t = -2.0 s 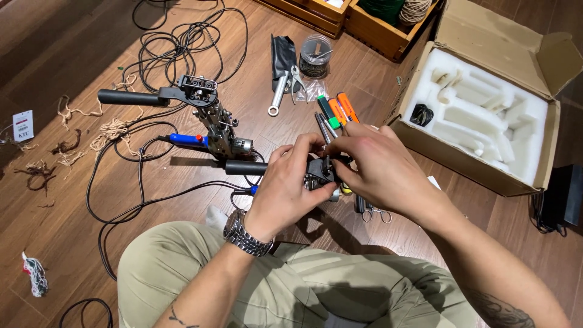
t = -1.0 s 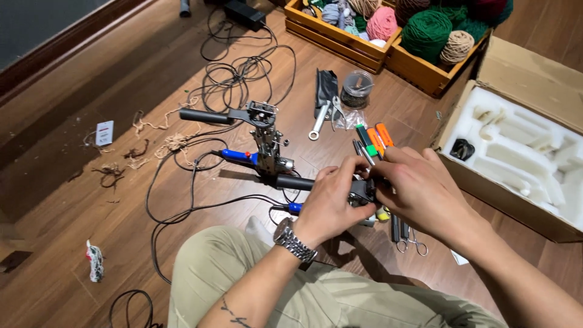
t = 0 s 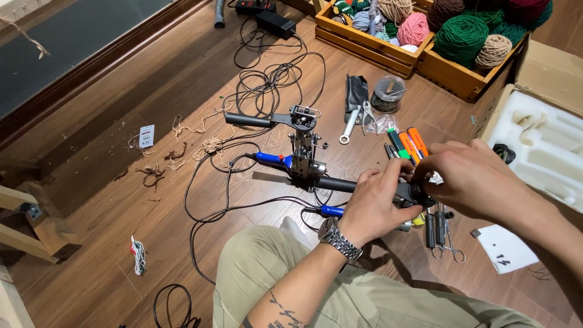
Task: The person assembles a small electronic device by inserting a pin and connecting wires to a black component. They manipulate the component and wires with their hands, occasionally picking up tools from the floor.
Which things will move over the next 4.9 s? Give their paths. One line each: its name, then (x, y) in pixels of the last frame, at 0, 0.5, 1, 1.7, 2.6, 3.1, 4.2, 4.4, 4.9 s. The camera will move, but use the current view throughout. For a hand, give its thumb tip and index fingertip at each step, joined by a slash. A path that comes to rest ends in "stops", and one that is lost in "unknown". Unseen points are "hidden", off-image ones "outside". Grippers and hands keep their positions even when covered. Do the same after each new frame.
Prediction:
small thin metal pin: hidden (435, 164) (460, 165) hidden hidden hidden (435, 155) (437, 159) (434, 169)
left hand: (421, 209)/(410, 171) (425, 211)/(418, 179) (422, 211)/(418, 178) (424, 210)/(420, 175) (418, 210)/(415, 177) (415, 209)/(412, 180) (425, 196)/(423, 169) (423, 194)/(421, 163) (423, 191)/(421, 158)
right hand: (426, 192)/(414, 188) (442, 164)/(441, 165) (465, 169)/(461, 166) (430, 182)/(417, 178) (431, 187)/(420, 183) (428, 184)/(425, 186) (448, 157)/(433, 147) (444, 166)/(434, 150) (440, 174)/(433, 156)

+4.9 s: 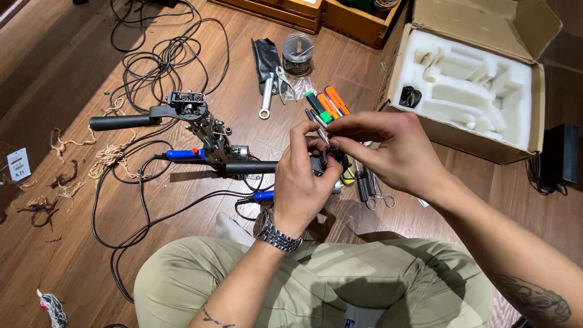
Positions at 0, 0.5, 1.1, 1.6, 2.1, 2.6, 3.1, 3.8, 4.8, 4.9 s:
black tufting gun with blue grip: (317, 167) (317, 167) (317, 165) (317, 165) (318, 166) (318, 166) (319, 166) (321, 165) (339, 163) (344, 162)
small thin metal pin: (328, 139) (324, 139) (328, 140) (328, 142) (323, 145) (325, 139) hidden hidden (384, 112) (383, 121)
left hand: (329, 162)/(318, 128) (329, 164)/(317, 127) (329, 157)/(320, 125) (330, 159)/(318, 125) (330, 164)/(317, 124) (328, 157)/(319, 126) (327, 166)/(322, 121) (326, 164)/(319, 129) (334, 152)/(329, 117) (335, 153)/(328, 115)
right hand: (335, 143)/(323, 125) (330, 145)/(322, 129) (335, 143)/(329, 134) (337, 150)/(318, 137) (324, 150)/(328, 150) (331, 147)/(318, 135) (325, 152)/(319, 142) (331, 151)/(319, 141) (385, 118)/(379, 101) (386, 130)/(380, 116)

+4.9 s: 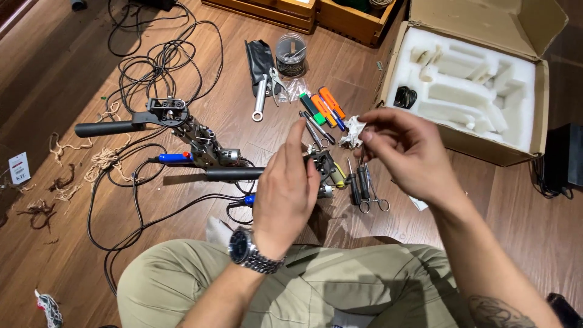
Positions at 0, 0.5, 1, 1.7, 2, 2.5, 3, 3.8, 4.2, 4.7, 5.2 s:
black tufting gun with blue grip: (319, 170) (326, 176) (324, 180) (308, 175) stops
small thin metal pin: (361, 128) (354, 159) (346, 164) (394, 157) hidden hidden hidden (363, 207) (337, 195) (327, 173) (348, 161)
left hand: (312, 160)/(301, 122) (304, 164)/(312, 122) (306, 165)/(314, 123) (416, 175)/(399, 132) (402, 207)/(407, 187) (364, 211)/(366, 199) (351, 213)/(354, 202) (358, 211)/(361, 199) (336, 208)/(328, 192) (313, 196)/(305, 186) (316, 191)/(303, 173)
right hand: (363, 137)/(358, 121) (360, 163)/(353, 149) (351, 170)/(342, 160) (399, 160)/(398, 153) (433, 183)/(434, 179) (427, 203)/(427, 195) (426, 198)/(423, 193) (370, 211)/(363, 205) (347, 198)/(339, 191) (331, 181)/(326, 171) (361, 160)/(340, 157)

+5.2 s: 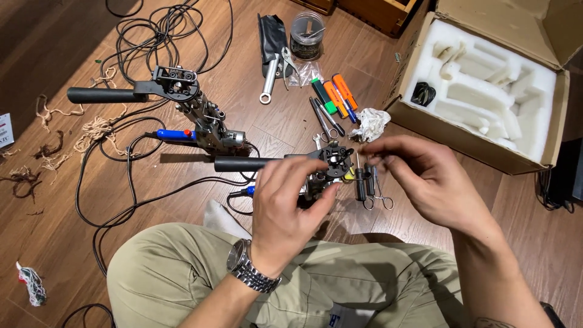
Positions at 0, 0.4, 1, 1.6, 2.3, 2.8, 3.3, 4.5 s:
small thin metal pin: (372, 156) (376, 152) (378, 145) (365, 158) (353, 158) (349, 162) (351, 159) (348, 156)
left hand: (336, 186)/(323, 165) (350, 180)/(342, 175) (350, 175)/(339, 170) (347, 171)/(340, 169) stops
right hand: (386, 156)/(363, 151) (375, 158)/(379, 148) (372, 153)/(385, 128) (374, 156)/(375, 146) (357, 166)/(362, 158) (349, 177)/(358, 168) (364, 174)/(358, 160) (354, 163)/(348, 148)

